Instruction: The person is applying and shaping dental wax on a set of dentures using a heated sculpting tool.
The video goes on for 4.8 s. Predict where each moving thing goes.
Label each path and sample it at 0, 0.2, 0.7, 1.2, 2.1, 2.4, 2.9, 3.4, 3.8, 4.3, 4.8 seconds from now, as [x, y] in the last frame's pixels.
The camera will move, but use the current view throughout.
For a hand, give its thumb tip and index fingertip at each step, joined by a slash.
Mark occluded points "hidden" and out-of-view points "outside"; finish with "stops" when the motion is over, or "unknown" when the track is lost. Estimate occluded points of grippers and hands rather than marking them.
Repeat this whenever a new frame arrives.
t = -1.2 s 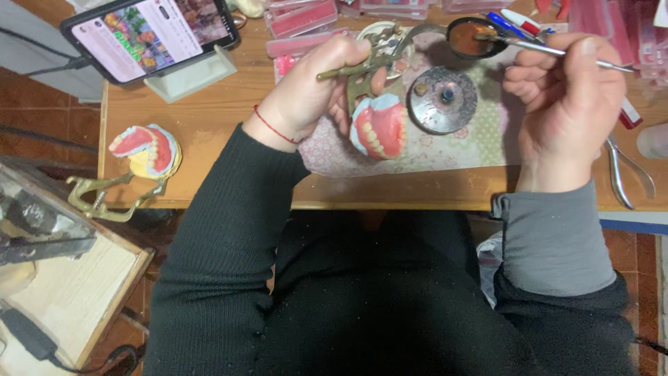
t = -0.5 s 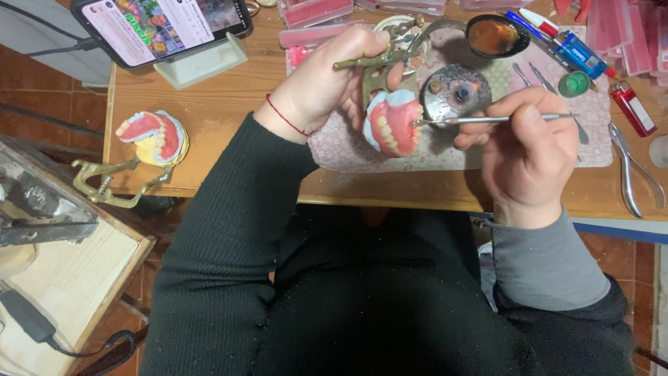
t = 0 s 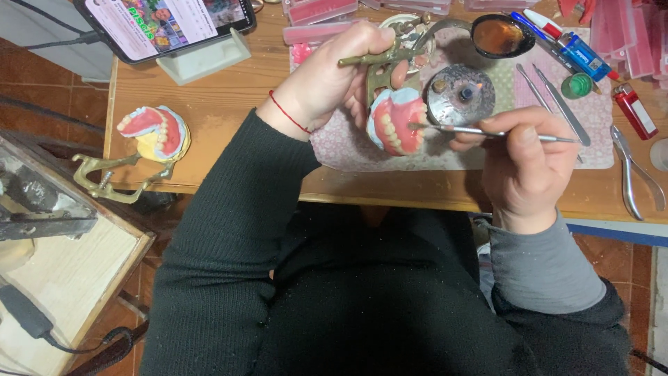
metal wax sculpting tool: [493, 134] [497, 143] [493, 128] [503, 126] [574, 73] [550, 95] [495, 123] [506, 116] [488, 121] [487, 129] [495, 154]
right hand: [527, 132]/[491, 136] [534, 143]/[496, 146] [524, 131]/[491, 130] [531, 128]/[496, 127] [600, 70]/[569, 79] [591, 87]/[549, 102] [532, 114]/[498, 125] [539, 115]/[503, 122] [524, 125]/[488, 127] [524, 127]/[490, 129] [526, 156]/[494, 149]

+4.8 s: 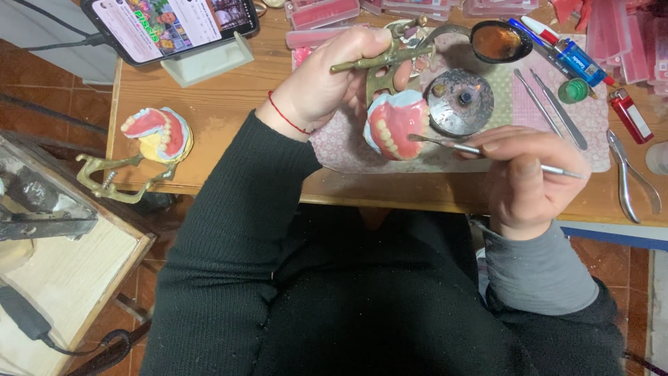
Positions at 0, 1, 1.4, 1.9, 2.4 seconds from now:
metal wax sculpting tool: [496, 157] [464, 176] [457, 174] [462, 174] [509, 179]
right hand: [526, 159]/[495, 151] [466, 197]/[462, 168] [454, 191]/[454, 170] [460, 190]/[458, 171] [530, 190]/[512, 170]

